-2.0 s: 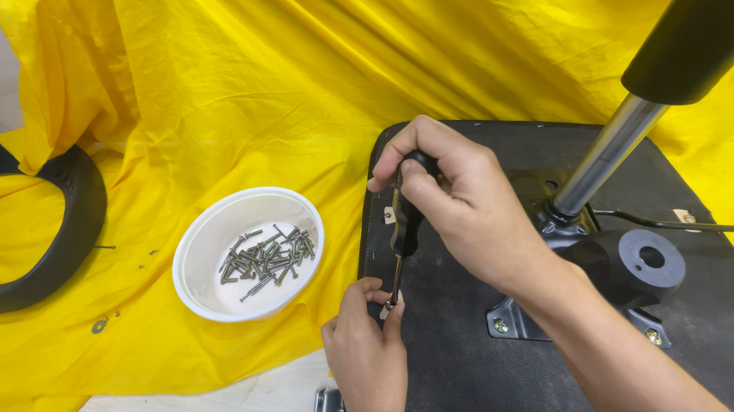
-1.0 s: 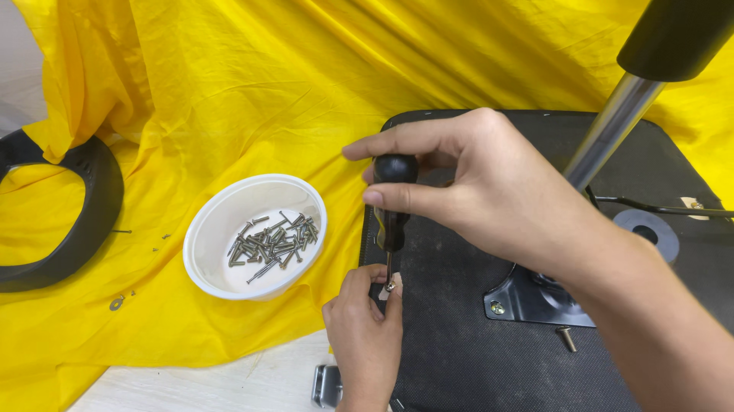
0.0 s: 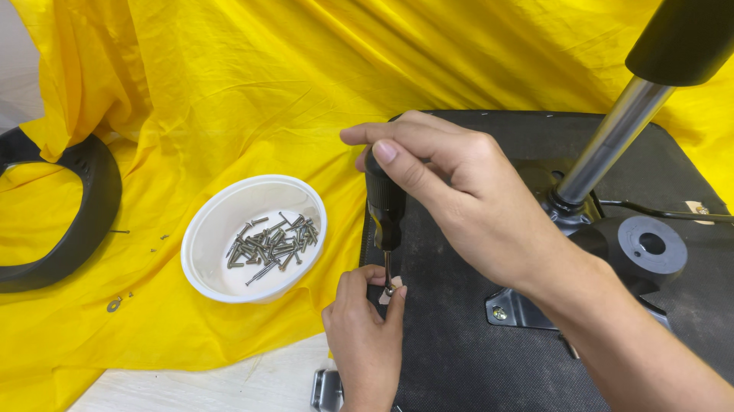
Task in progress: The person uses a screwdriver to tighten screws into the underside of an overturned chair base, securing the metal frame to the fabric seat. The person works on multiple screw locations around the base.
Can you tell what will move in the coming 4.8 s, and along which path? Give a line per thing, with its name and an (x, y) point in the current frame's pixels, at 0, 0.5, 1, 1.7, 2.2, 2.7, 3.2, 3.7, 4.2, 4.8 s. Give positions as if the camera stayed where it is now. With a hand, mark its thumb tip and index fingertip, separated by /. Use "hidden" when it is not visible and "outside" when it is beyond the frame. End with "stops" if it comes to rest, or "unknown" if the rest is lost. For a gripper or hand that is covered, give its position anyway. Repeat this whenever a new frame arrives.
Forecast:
black-handled screwdriver: (387, 220) (381, 231) (417, 208) (414, 213) (398, 227) (398, 218) (383, 236) (392, 227) (415, 214) (384, 232)
right hand: (379, 153)/(351, 142) (348, 199)/(352, 181) (401, 150)/(389, 151) (435, 159)/(379, 154) (386, 194)/(365, 180) (396, 152)/(361, 149) (381, 202)/(365, 180) (398, 184)/(398, 174) (408, 156)/(399, 157) (352, 207)/(339, 177)

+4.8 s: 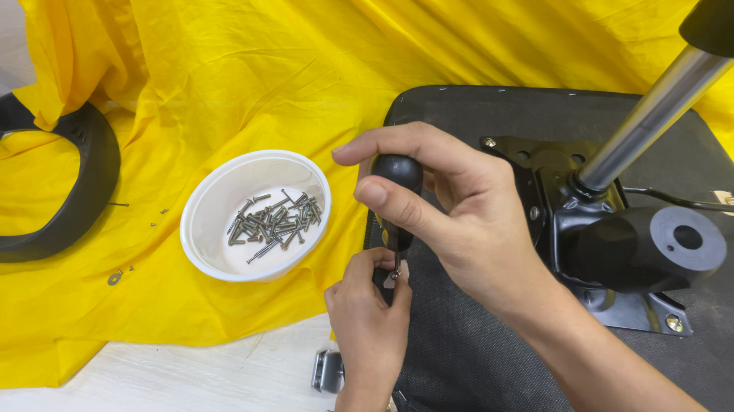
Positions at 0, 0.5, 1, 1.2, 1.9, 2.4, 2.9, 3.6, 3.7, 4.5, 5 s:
black-handled screwdriver: (397, 215) (401, 207) (400, 207) (408, 205) (396, 204) (397, 201) (403, 195) (430, 184) (423, 186) (454, 188) (431, 190)
right hand: (363, 187)/(348, 154) (413, 149)/(363, 166) (397, 165)/(376, 153) (410, 148)/(382, 152) (388, 159)/(367, 131) (387, 158)/(368, 131) (371, 178)/(376, 130) (397, 189)/(423, 104) (408, 216)/(409, 110) (438, 196)/(462, 106) (406, 211)/(424, 95)

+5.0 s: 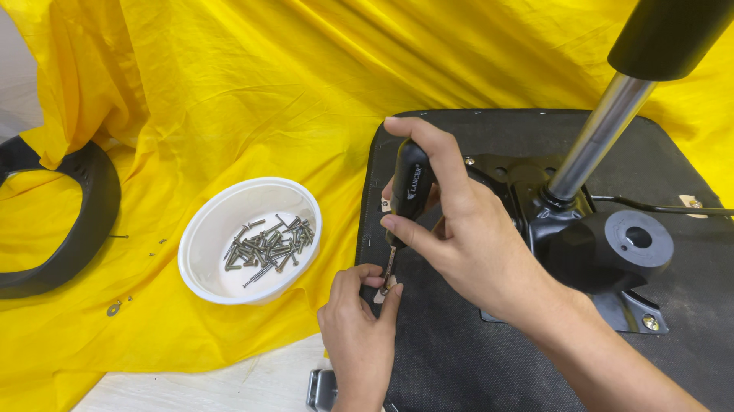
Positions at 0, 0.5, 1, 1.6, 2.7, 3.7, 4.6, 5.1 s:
black-handled screwdriver: (406, 206) (386, 216) (383, 213) (369, 224) (390, 211) (455, 230) (431, 275) (430, 273)
left hand: (397, 288)/(378, 276) (392, 286)/(381, 276) (396, 287)/(380, 276) (391, 293)/(380, 277) (393, 290)/(376, 278) (393, 291)/(380, 279) (395, 295)/(373, 271) (391, 303)/(377, 270)
right hand: (385, 226)/(395, 123) (372, 209)/(359, 135) (383, 183)/(364, 136) (344, 216)/(333, 168) (371, 218)/(390, 139) (414, 221)/(425, 144) (411, 280)/(401, 228) (411, 279)/(401, 229)

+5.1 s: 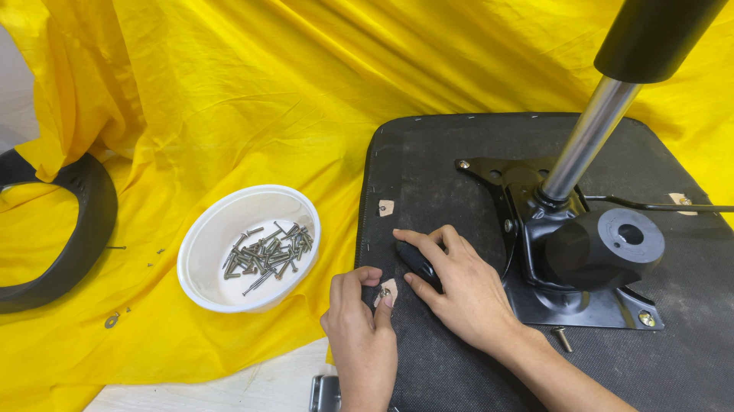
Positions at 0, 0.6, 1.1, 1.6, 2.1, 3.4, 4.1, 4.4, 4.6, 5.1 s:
black-handled screwdriver: (427, 272) (424, 270) (412, 226) (404, 216) (392, 224) (369, 220) (370, 222) (366, 232) (371, 232) (355, 226)
left hand: (390, 303)/(374, 272) (386, 298)/(378, 278) (394, 301)/(373, 278) (396, 293)/(372, 275) (394, 291)/(379, 279) (394, 295)/(387, 278) (390, 298)/(383, 285) (393, 301)/(390, 279) (397, 289)/(378, 279) (392, 292)/(387, 283)
right hand: (408, 280)/(397, 230) (404, 277)/(393, 226) (406, 194)/(412, 131) (402, 198)/(418, 132) (389, 214)/(400, 148) (345, 186)/(358, 147) (380, 184)/(371, 159) (348, 211)/(357, 189) (339, 220)/(351, 193) (362, 219)/(331, 166)

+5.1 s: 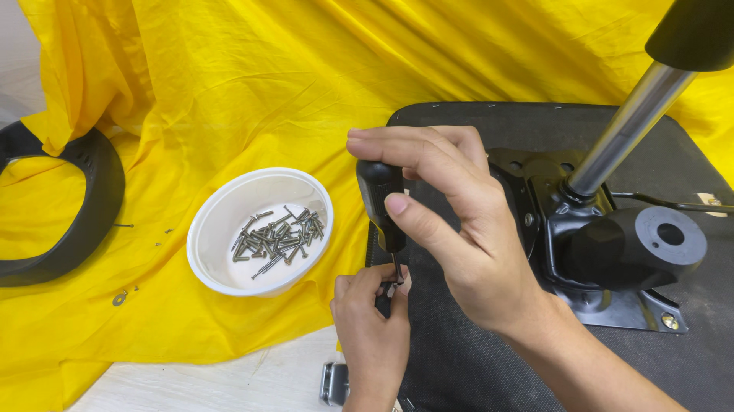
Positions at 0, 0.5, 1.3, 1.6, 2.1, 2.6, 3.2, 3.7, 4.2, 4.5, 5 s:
black-handled screwdriver: (385, 217) (386, 220) (384, 217) (403, 217) (397, 219) (386, 226) (402, 219) (392, 220) (381, 220) (398, 212) (414, 213)
right hand: (393, 210)/(362, 150) (381, 210)/(360, 162) (390, 192)/(364, 153) (373, 199)/(392, 152) (378, 194)/(391, 164) (361, 210)/(370, 174) (374, 199)/(387, 160) (372, 193)/(374, 161) (364, 197)/(357, 156) (387, 186)/(384, 141) (410, 201)/(408, 136)

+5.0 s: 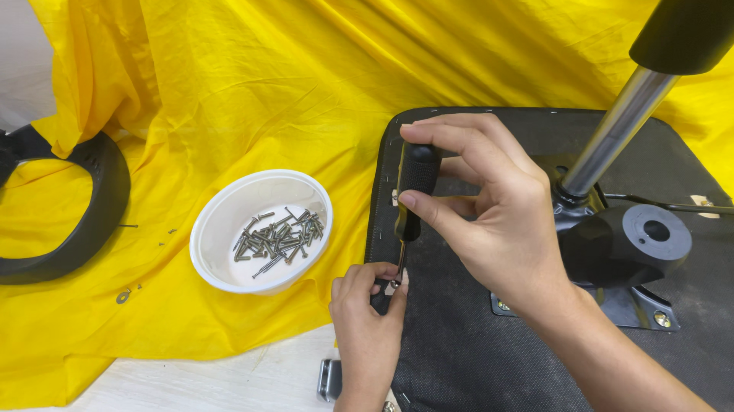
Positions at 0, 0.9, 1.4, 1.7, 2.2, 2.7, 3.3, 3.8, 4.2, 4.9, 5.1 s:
black-handled screwdriver: (412, 208) (398, 216) (381, 222) (380, 221) (408, 207) (391, 214) (408, 215) (401, 205) (401, 221) stops
right hand: (408, 196)/(407, 134) (395, 213)/(377, 149) (398, 217)/(357, 168) (398, 219)/(360, 175) (401, 213)/(401, 142) (411, 179)/(372, 143) (388, 199)/(386, 154) (393, 198)/(379, 155) (385, 225)/(383, 167) (378, 238)/(363, 183) (379, 232)/(365, 180)

